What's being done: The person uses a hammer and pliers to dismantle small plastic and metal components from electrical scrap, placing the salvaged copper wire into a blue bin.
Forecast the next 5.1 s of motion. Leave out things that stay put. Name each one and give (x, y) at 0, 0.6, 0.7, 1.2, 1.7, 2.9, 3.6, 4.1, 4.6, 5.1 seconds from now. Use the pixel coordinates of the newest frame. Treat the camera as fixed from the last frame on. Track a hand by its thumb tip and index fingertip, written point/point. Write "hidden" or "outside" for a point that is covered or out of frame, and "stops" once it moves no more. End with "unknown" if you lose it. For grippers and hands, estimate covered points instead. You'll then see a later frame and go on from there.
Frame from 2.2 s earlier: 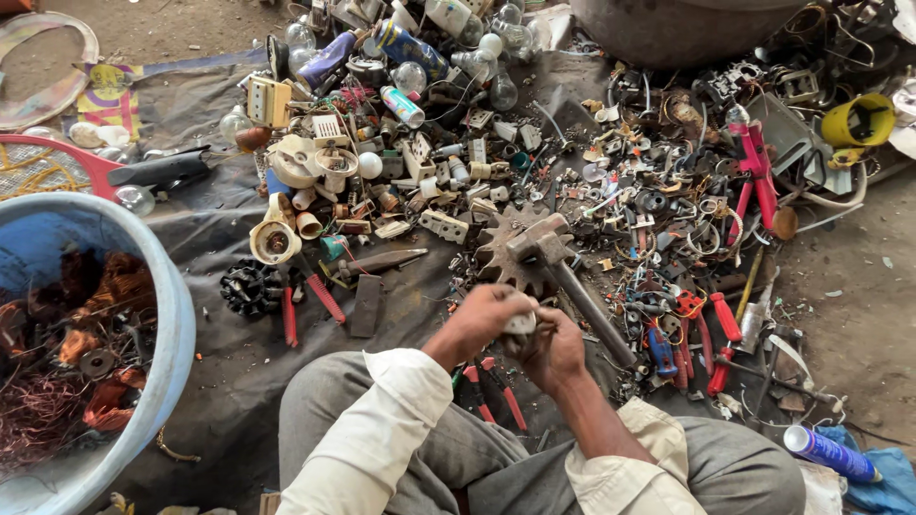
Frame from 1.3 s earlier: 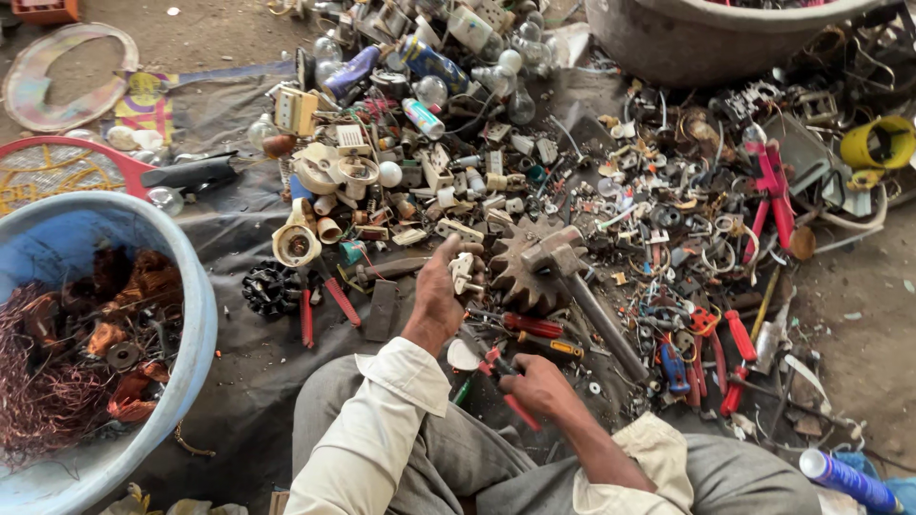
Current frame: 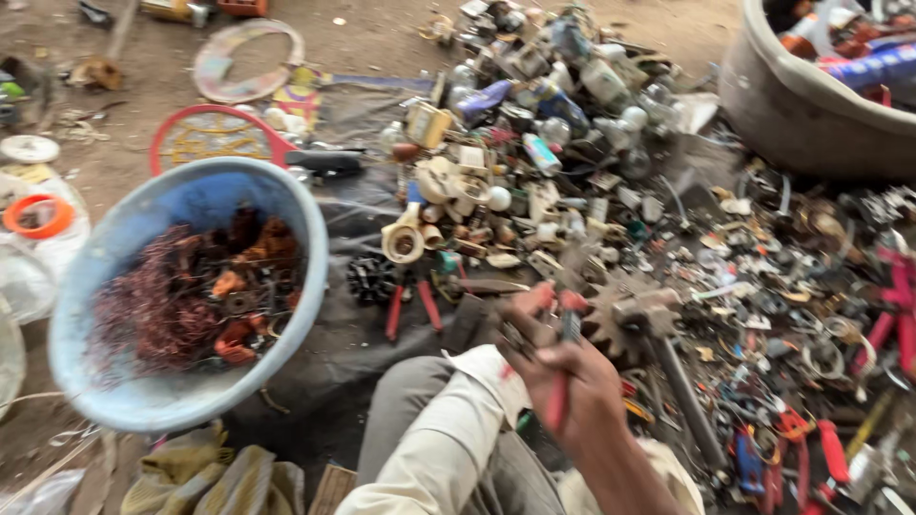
red and black handled pliers: (561, 326) (581, 332) (645, 343) (563, 392) (567, 390) (594, 370) (590, 358) (586, 369) (590, 367) (596, 365)
white electrical plug: (558, 303) (569, 304) (573, 300) (557, 302) (563, 307) (579, 298) (562, 293) (578, 290) (585, 291) (598, 296)
left hand: (549, 278)/(558, 293) (565, 274)/(579, 285) (571, 273)/(585, 281) (552, 261)/(581, 300) (565, 269)/(582, 310) (576, 294)/(580, 291) (559, 288)/(558, 288) (566, 282)/(575, 283) (567, 281)/(579, 283) (594, 307)/(596, 299)
right hand: (552, 363)/(539, 321) (567, 378)/(570, 349) (626, 414)/(624, 383) (579, 460)/(563, 435) (573, 450)/(564, 438) (586, 412)/(582, 393) (590, 401)/(589, 384) (596, 429)/(575, 401) (600, 436)/(580, 406) (604, 426)/(586, 398)

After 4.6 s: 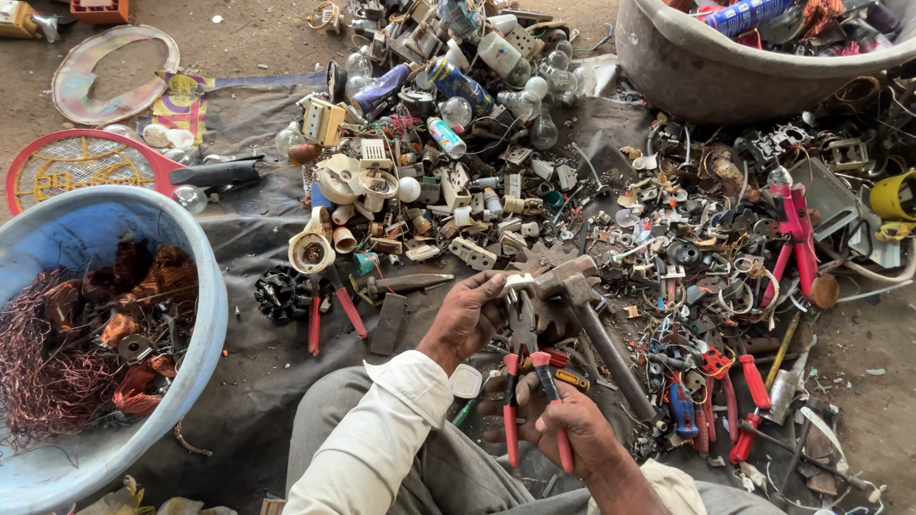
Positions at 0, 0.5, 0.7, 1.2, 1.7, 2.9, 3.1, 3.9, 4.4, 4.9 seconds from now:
red and black handled pliers: (527, 360) (533, 357) (541, 353) (527, 369) (521, 357) (517, 364) (519, 357) (518, 394) stops
white electrical plug: (518, 282) (529, 286) (536, 290) hidden hidden (476, 316) (473, 299) (519, 346) stops
left hand: (499, 275)/(512, 275) (526, 298)/(528, 289) (536, 306)/(537, 294) (514, 283)/(515, 289) (480, 267)/(510, 286) (483, 265)/(505, 314) (458, 249)/(490, 278) (522, 295)/(533, 323) stops
right hand: (546, 427)/(524, 400) (547, 417)/(528, 392) (549, 411)/(532, 389) (522, 422)/(519, 418) (522, 406)/(514, 369) (522, 397)/(522, 372) (522, 406)/(511, 362) (533, 357)/(532, 347) stops

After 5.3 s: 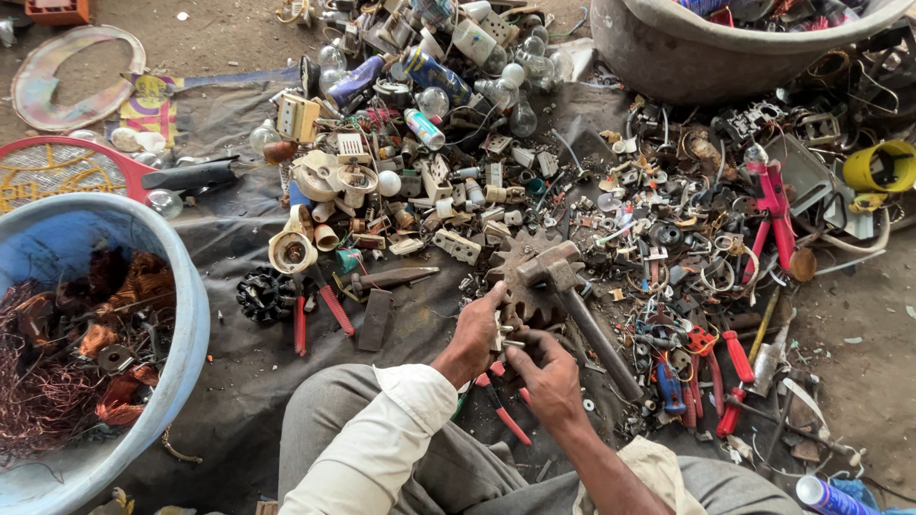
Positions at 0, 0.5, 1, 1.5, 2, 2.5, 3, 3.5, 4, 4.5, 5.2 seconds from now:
white electrical plug: (499, 335) (502, 332) (511, 331) (513, 334) (518, 330) (516, 331) (515, 333) (509, 340) (508, 340) (511, 322) (519, 328)
left hand: (498, 283)/(508, 307) (498, 281)/(507, 306) (486, 276)/(517, 305) (514, 296)/(524, 324) (514, 294)/(526, 326) (513, 292)/(525, 326) (511, 291)/(528, 321) (509, 291)/(527, 322) (508, 287)/(523, 322) (498, 282)/(530, 306) (517, 315)/(539, 326)
right hand: (512, 350)/(511, 339) (522, 354)/(517, 350) (502, 354)/(517, 329) (523, 338)/(521, 349) (522, 346)/(521, 337) (522, 343)/(520, 336) (522, 347)/(520, 337) (529, 348)/(529, 334) (539, 356)/(543, 347) (516, 343)/(525, 323) (557, 330)/(537, 323)

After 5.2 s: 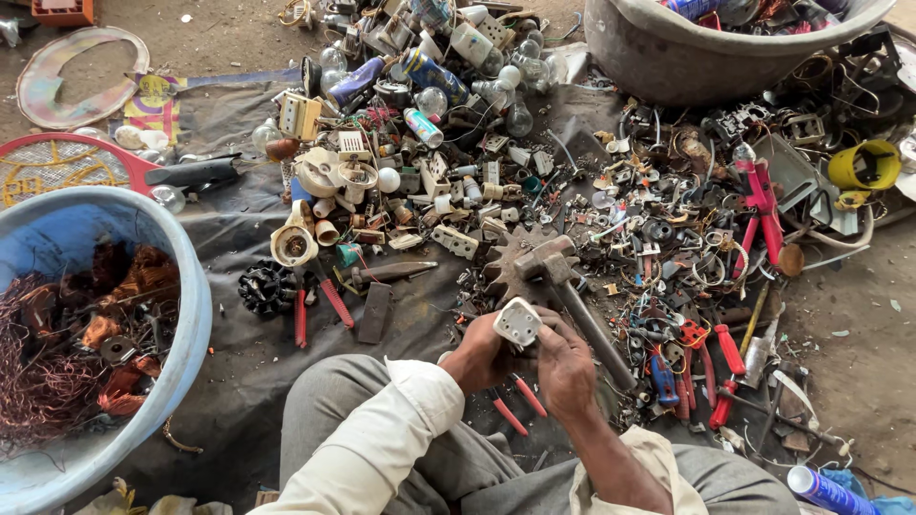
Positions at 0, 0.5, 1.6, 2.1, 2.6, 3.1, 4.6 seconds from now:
white electrical plug: (517, 323) (563, 301) (470, 375) (482, 375) hidden hidden hidden
left hand: (515, 310)/(536, 321) (477, 277)/(496, 281) (459, 344)/(458, 337) (477, 368)/(480, 365) (367, 307)/(365, 300) (387, 229)/(387, 230) (463, 278)/(466, 285)
right hand: (553, 324)/(534, 317) (592, 314)/(569, 299) (497, 365)/(482, 371) (492, 346)/(489, 346) (514, 342)/(510, 338) (500, 363)/(504, 349) (497, 338)/(502, 319)

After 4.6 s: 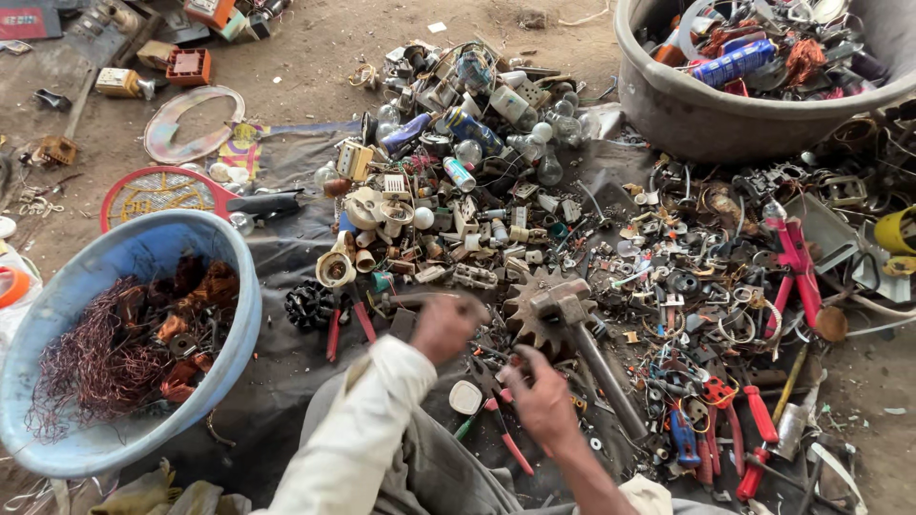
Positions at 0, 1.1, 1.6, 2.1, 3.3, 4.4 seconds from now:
metal hammer: (581, 336) (570, 320) (548, 324) (555, 328) (555, 326) (568, 322)
beige rectangular socket block: (475, 276) (491, 280) (506, 303) (508, 306) (516, 304) (492, 300)
left hand: (479, 309)/(483, 316) (471, 289)/(475, 281) (493, 317)/(499, 297) (495, 318)/(497, 304) (510, 316)/(504, 310) (490, 301)/(484, 284)
right hand: (506, 370)/(514, 352) (560, 340)/(569, 349) (542, 346)/(548, 365) (552, 350)/(557, 377) (545, 352)/(547, 373) (562, 342)/(554, 359)

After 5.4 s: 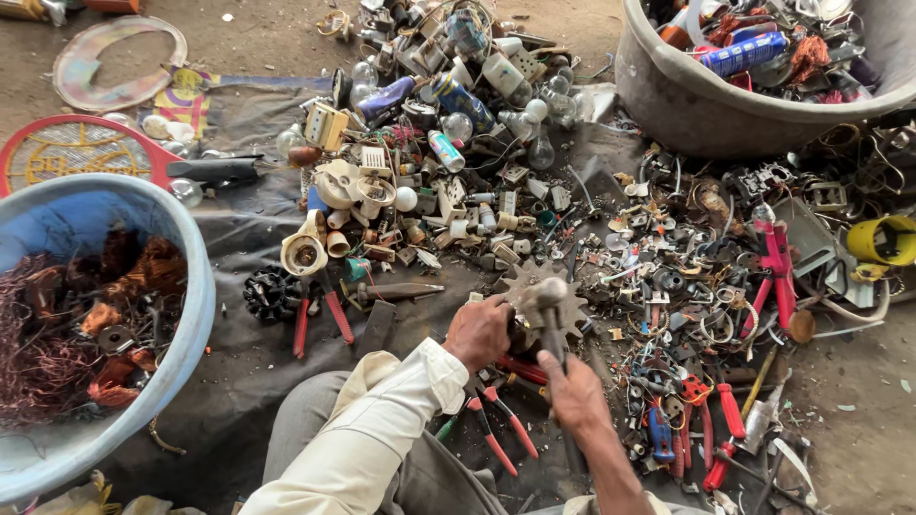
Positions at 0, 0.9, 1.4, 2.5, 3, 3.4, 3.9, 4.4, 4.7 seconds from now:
metal hammer: (551, 329) (576, 331) (574, 339) (575, 337) (572, 334) (572, 336) (570, 334) (548, 320) (566, 316)
beige rectangular socket block: hidden hidden hidden (477, 308) (484, 292) (490, 278) (520, 289) (509, 294) (499, 291)
left hand: (506, 322)/(506, 316) (487, 287)/(487, 294) (540, 321)/(515, 284) (453, 275)/(459, 277) (476, 289)/(478, 285) (490, 286)/(485, 275) (508, 309)/(511, 284) (510, 303)/(504, 276) (502, 295)/(496, 279)
right hand: (549, 351)/(551, 373) (566, 344)/(557, 362) (551, 350)/(555, 363) (548, 347)/(556, 359) (544, 346)/(552, 360) (545, 347)/(551, 360) (549, 344)/(555, 361) (545, 345)/(561, 340) (554, 343)/(573, 324)

